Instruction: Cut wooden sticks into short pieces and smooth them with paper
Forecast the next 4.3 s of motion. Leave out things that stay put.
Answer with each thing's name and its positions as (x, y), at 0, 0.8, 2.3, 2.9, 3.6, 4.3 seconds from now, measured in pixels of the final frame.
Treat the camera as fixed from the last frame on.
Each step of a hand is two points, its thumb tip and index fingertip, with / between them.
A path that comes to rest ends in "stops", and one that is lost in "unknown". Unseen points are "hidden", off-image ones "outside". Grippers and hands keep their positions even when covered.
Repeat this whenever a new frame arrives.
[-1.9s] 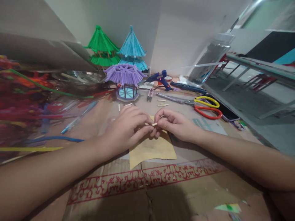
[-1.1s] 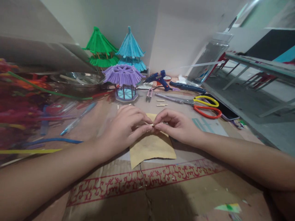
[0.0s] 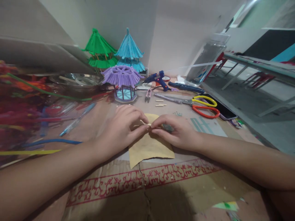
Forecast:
short wooden stick: (148, 125) (150, 124) (149, 128) (151, 125) (162, 100) (163, 102)
left hand: (149, 126)/(146, 125) (147, 124)/(148, 126) (143, 126)/(146, 131) (147, 125)/(147, 131) (149, 128)/(147, 133) (122, 102)/(123, 103)
right hand: (152, 131)/(151, 130) (153, 127)/(151, 125) (153, 130)/(151, 130) (153, 126)/(151, 127) (163, 103)/(160, 101) (166, 99)/(163, 98)

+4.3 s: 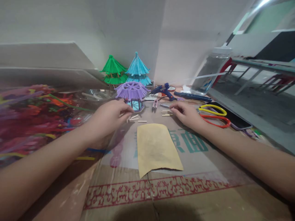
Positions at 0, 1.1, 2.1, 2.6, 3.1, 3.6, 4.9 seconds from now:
short wooden stick: (142, 122) (161, 133) (162, 134) (166, 124) (163, 130) (162, 132) (161, 133)
left hand: (132, 113)/(133, 114) (157, 137)/(157, 139) (158, 139)/(155, 143) (156, 149)/(157, 142) (157, 149)/(161, 141) (159, 152)/(161, 141) (160, 153)/(160, 142)
right hand: (172, 109)/(170, 109) (158, 137)/(153, 136) (158, 138)/(157, 137) (166, 125)/(165, 124) (164, 126)/(163, 132) (163, 130)/(163, 135) (161, 133)/(161, 137)

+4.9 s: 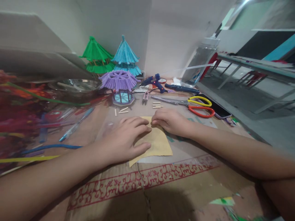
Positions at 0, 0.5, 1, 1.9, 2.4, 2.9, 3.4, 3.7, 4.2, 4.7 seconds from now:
short wooden stick: (152, 124) (151, 122) (149, 126) (147, 127) (150, 125) (150, 127) (152, 133) (153, 126) stops
left hand: (151, 144)/(151, 134) (150, 138)/(152, 131) (147, 130)/(146, 132) (148, 131)/(146, 128) (147, 129)/(143, 132) (148, 132)/(147, 130) (148, 140)/(149, 129) stops
right hand: (152, 124)/(152, 129) (152, 120)/(152, 119) (149, 125)/(149, 124) (151, 127)/(149, 129) (150, 126)/(151, 127) (151, 125)/(148, 128) (151, 130)/(150, 136) (152, 124)/(151, 128) stops

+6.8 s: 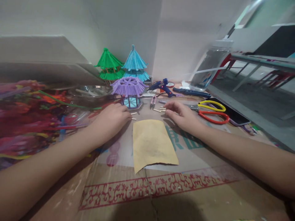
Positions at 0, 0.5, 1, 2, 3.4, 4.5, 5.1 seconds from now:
short wooden stick: hidden (154, 133) (162, 124) (160, 126) (157, 145) (155, 143) (155, 146)
right hand: (166, 111)/(164, 108) (158, 128)/(158, 126) (161, 124)/(158, 121) (161, 125)/(161, 126) (157, 140)/(159, 146) (154, 139)/(156, 144) (155, 137)/(155, 142)

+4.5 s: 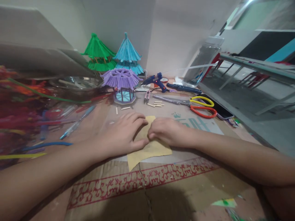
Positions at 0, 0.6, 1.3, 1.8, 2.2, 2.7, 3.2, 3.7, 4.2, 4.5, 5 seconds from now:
short wooden stick: (148, 138) (149, 140) (149, 136) (151, 122) (149, 127) (148, 127) (153, 125) (150, 135) (149, 139) (148, 141) (149, 123)
yellow sandpaper sheet: (148, 141) (148, 141) (148, 141) (148, 140) (147, 144) (147, 144) (145, 146) (145, 146) (146, 145) stops
left hand: (147, 140)/(146, 126) (147, 139)/(146, 126) (147, 139)/(146, 125) (147, 139)/(146, 126) (149, 129)/(147, 131) (148, 130)/(146, 133) (147, 140)/(148, 129) stops
right hand: (148, 134)/(149, 138) (149, 131)/(149, 136) (150, 130)/(150, 136) (152, 120)/(150, 122) (150, 123)/(149, 124) (148, 126)/(148, 125) (152, 124)/(150, 128) (150, 134)/(150, 141) (151, 132)/(150, 138) (151, 131)/(150, 137) (152, 127)/(151, 133)

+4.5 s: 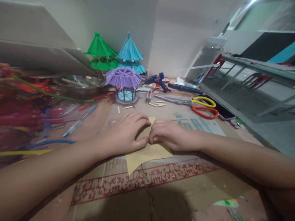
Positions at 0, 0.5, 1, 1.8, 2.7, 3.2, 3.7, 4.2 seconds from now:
short wooden stick: (150, 140) (151, 122) (150, 138) (156, 120) (151, 124) stops
left hand: (148, 137)/(149, 126) (148, 137)/(149, 126) (148, 137)/(149, 126) (149, 135)/(150, 127) (152, 128)/(148, 130) (152, 128)/(149, 131) (150, 129)/(148, 133) (152, 130)/(148, 133)
right hand: (153, 130)/(152, 136) (154, 126)/(153, 132) (153, 129)/(152, 135) (158, 115)/(157, 118) (152, 123)/(152, 124) (150, 124)/(152, 124) (151, 124)/(150, 128) (150, 127)/(150, 126)

